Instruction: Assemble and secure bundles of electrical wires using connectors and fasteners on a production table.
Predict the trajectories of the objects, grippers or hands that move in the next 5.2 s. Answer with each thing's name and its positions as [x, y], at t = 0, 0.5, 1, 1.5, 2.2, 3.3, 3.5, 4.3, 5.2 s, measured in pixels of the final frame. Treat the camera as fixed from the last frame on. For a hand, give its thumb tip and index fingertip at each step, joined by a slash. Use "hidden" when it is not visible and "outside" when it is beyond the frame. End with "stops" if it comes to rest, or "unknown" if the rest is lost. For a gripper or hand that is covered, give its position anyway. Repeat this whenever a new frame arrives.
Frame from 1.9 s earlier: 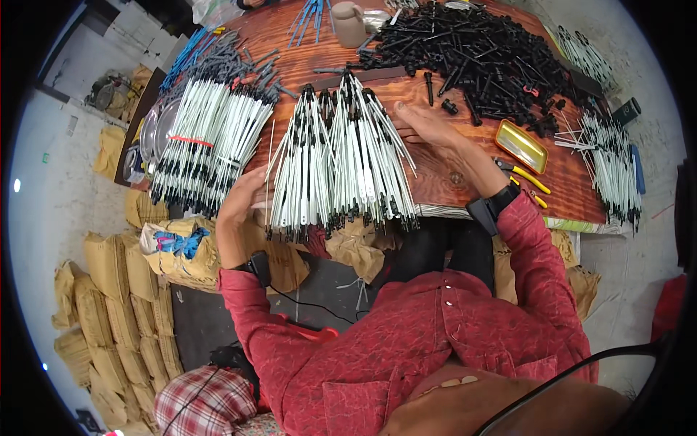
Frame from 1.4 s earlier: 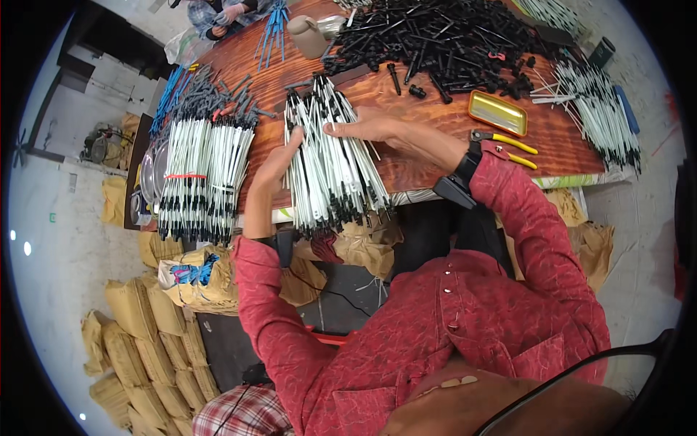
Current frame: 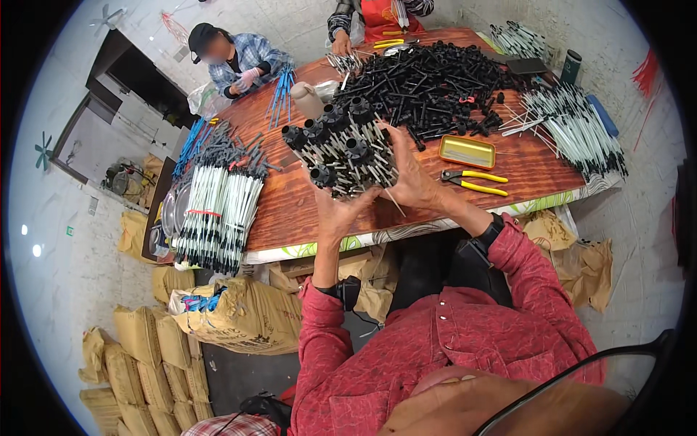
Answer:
bundle of white rods with black connectors: [342, 155] [343, 153] [336, 176] [340, 203] [338, 201] [463, 177] stops
left hand: [378, 192]/[342, 158] [374, 188]/[316, 159] [333, 183]/[297, 146] [329, 174]/[317, 160] [304, 171]/[299, 168] [444, 263]/[450, 256] [455, 262]/[459, 255] [464, 266]/[469, 254] [459, 266]/[467, 251]
right hand: [367, 190]/[381, 122] [368, 187]/[381, 121] [334, 198]/[363, 141] [349, 176]/[354, 170] [376, 182]/[391, 187] [639, 129]/[635, 122] [656, 116]/[656, 111] [641, 116]/[635, 120] unknown

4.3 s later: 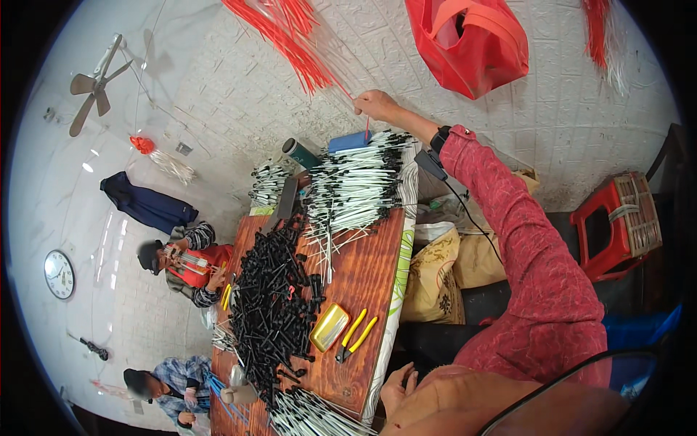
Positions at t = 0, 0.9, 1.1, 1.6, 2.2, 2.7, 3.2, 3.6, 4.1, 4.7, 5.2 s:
red plastic tying strip: hidden hidden hidden hidden hidden hidden hidden hidden [308, 58] [404, 280] [436, 369]
left hand: [415, 372]/[408, 363] [416, 369]/[409, 356] [416, 363]/[410, 349] [406, 346]/[403, 331] [389, 309]/[389, 294] [361, 266]/[366, 252] [329, 214]/[339, 202] [352, 245]/[360, 232] unknown
right hand: [354, 104]/[357, 112] [314, 35]/[312, 31] [310, 33]/[311, 27] [304, 40]/[304, 34] [309, 37]/[316, 38] [306, 38]/[308, 32] [301, 41]/[307, 39] [298, 47]/[304, 48] [308, 71]/[310, 71] [432, 318]/[429, 318] [463, 343]/[461, 341]

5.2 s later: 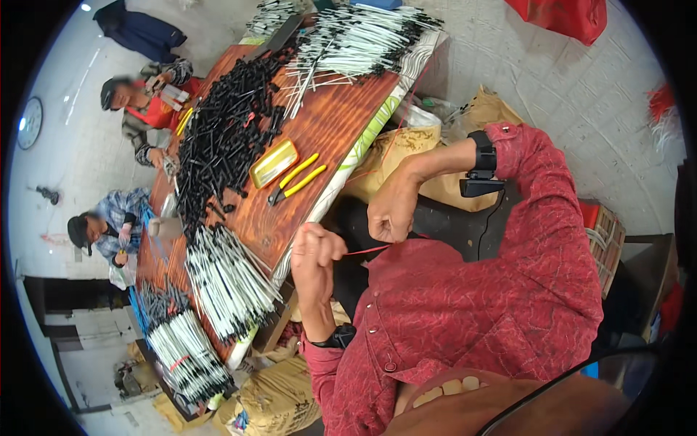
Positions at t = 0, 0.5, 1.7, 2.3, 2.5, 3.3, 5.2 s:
bundle of white rods with black connectors: [230, 286] [230, 286] [230, 286] [230, 286] [230, 286] [230, 286] [257, 275]
red plastic tying strip: [367, 251] [296, 218] [287, 287] [275, 299] [268, 301] [211, 281] [267, 282]
left hand: [306, 236]/[323, 238] [235, 318]/[241, 315] [263, 294]/[273, 287] [270, 303]/[278, 287] [256, 322]/[260, 309] [189, 305]/[194, 300] [248, 280]/[260, 275]
right hand: [405, 237]/[404, 234] [388, 102]/[385, 101] [296, 284]/[277, 275] [287, 272]/[285, 273] [273, 269]/[271, 272] [226, 244]/[231, 248] [273, 254]/[273, 259]

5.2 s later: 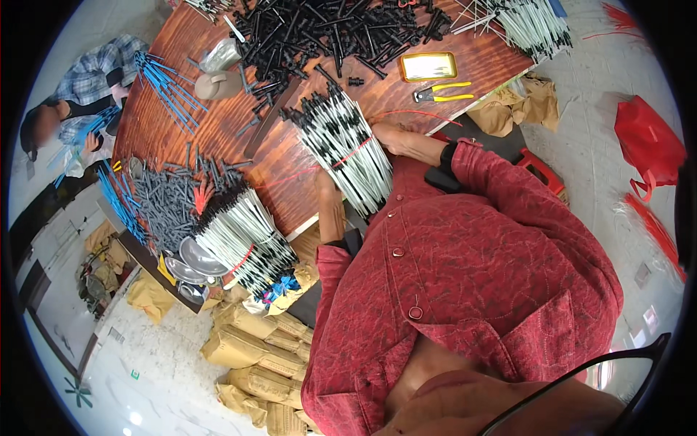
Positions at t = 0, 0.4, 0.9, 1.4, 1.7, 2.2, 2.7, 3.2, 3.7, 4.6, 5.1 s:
bundle of white rods with black connectors: [346, 150] [325, 138] [346, 150] [359, 141] [365, 143] [369, 152] [368, 149] [366, 150] [368, 152] [366, 150] [363, 155]
red plastic tying strip: [348, 156] [359, 161] [353, 91] [360, 82] [332, 90] [319, 116] [329, 113] [334, 123] [334, 121] [323, 129] [329, 131]
left hand: [327, 152]/[338, 146] [303, 146]/[309, 129] [324, 133]/[319, 119] [329, 133]/[334, 124] [329, 120]/[339, 117] [334, 121]/[349, 126] [325, 125]/[321, 115] [335, 133]/[334, 124] [340, 127]/[336, 122] [273, 144]/[284, 143] [310, 140]/[315, 145]
right hand: [362, 129]/[357, 133] [336, 100]/[331, 101] [345, 103]/[340, 106] [355, 98]/[352, 102] [344, 111]/[346, 115] [339, 116]/[340, 116] [340, 115]/[344, 113] [337, 117]/[341, 117] [338, 114]/[340, 116] [339, 114]/[342, 119] [335, 121]/[340, 113]

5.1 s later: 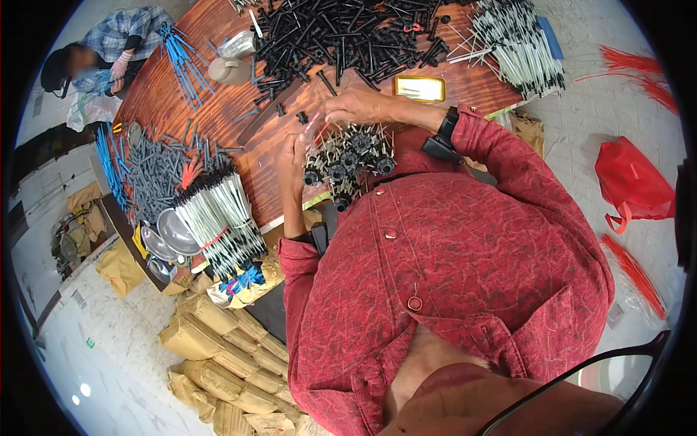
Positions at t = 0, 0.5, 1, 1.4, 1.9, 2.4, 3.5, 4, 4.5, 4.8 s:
bundle of white rods with black connectors: [350, 159] [349, 156] [348, 153] [355, 160] [357, 150] [348, 134] [334, 149] [348, 156] [353, 147] [354, 143]
red plastic tying strip: [321, 131] [327, 123] [318, 134] hidden hidden hidden [330, 149] [339, 153] [347, 157] [343, 159]
left hand: [302, 136]/[306, 143] [306, 135]/[312, 144] [270, 152]/[279, 155] [294, 182]/[303, 191] [335, 179]/[338, 188] [353, 169]/[354, 182] [323, 119]/[326, 128] [317, 133]/[321, 135] [296, 141]/[304, 146] [302, 144]/[310, 153]
right hand: [329, 121]/[335, 115] [330, 96]/[335, 109] [339, 79]/[348, 97] [381, 98]/[391, 111] [397, 148]/[395, 139] [381, 152]/[389, 143] [327, 147]/[342, 148] [321, 172]/[327, 166] [307, 137]/[308, 149] [303, 127]/[310, 138]

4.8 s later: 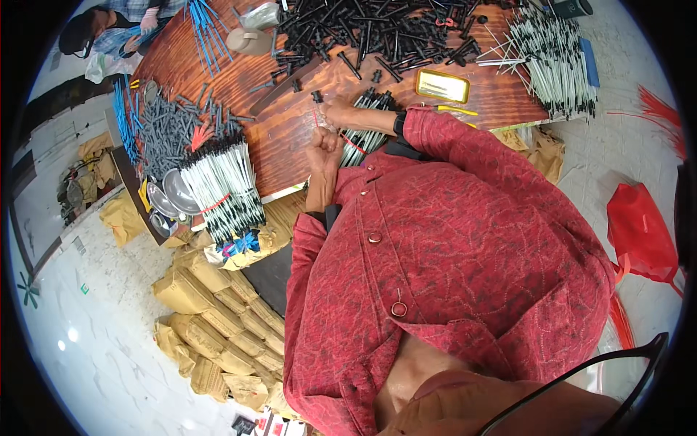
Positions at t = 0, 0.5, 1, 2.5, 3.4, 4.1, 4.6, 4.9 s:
bundle of white rods with black connectors: [365, 129] [363, 131] [361, 131] [346, 128] [311, 114] [312, 123] [310, 128] [320, 128]
red plastic tying strip: [352, 144] [346, 140] [344, 143] [339, 141] [282, 145] [290, 138] [281, 119] [313, 139]
left hand: [312, 124]/[319, 134] [322, 117]/[326, 123] [309, 122]/[314, 129] [306, 121]/[314, 126] [317, 129]/[306, 117] [309, 123]/[296, 111] [320, 138]/[302, 125] [329, 141]/[309, 126]
right hand: [316, 106]/[322, 118] [308, 104]/[320, 115] [329, 137]/[322, 132] [319, 131]/[323, 132] [291, 157]/[280, 147] [293, 136]/[293, 136] [286, 117]/[283, 112] [292, 116]/[288, 106]

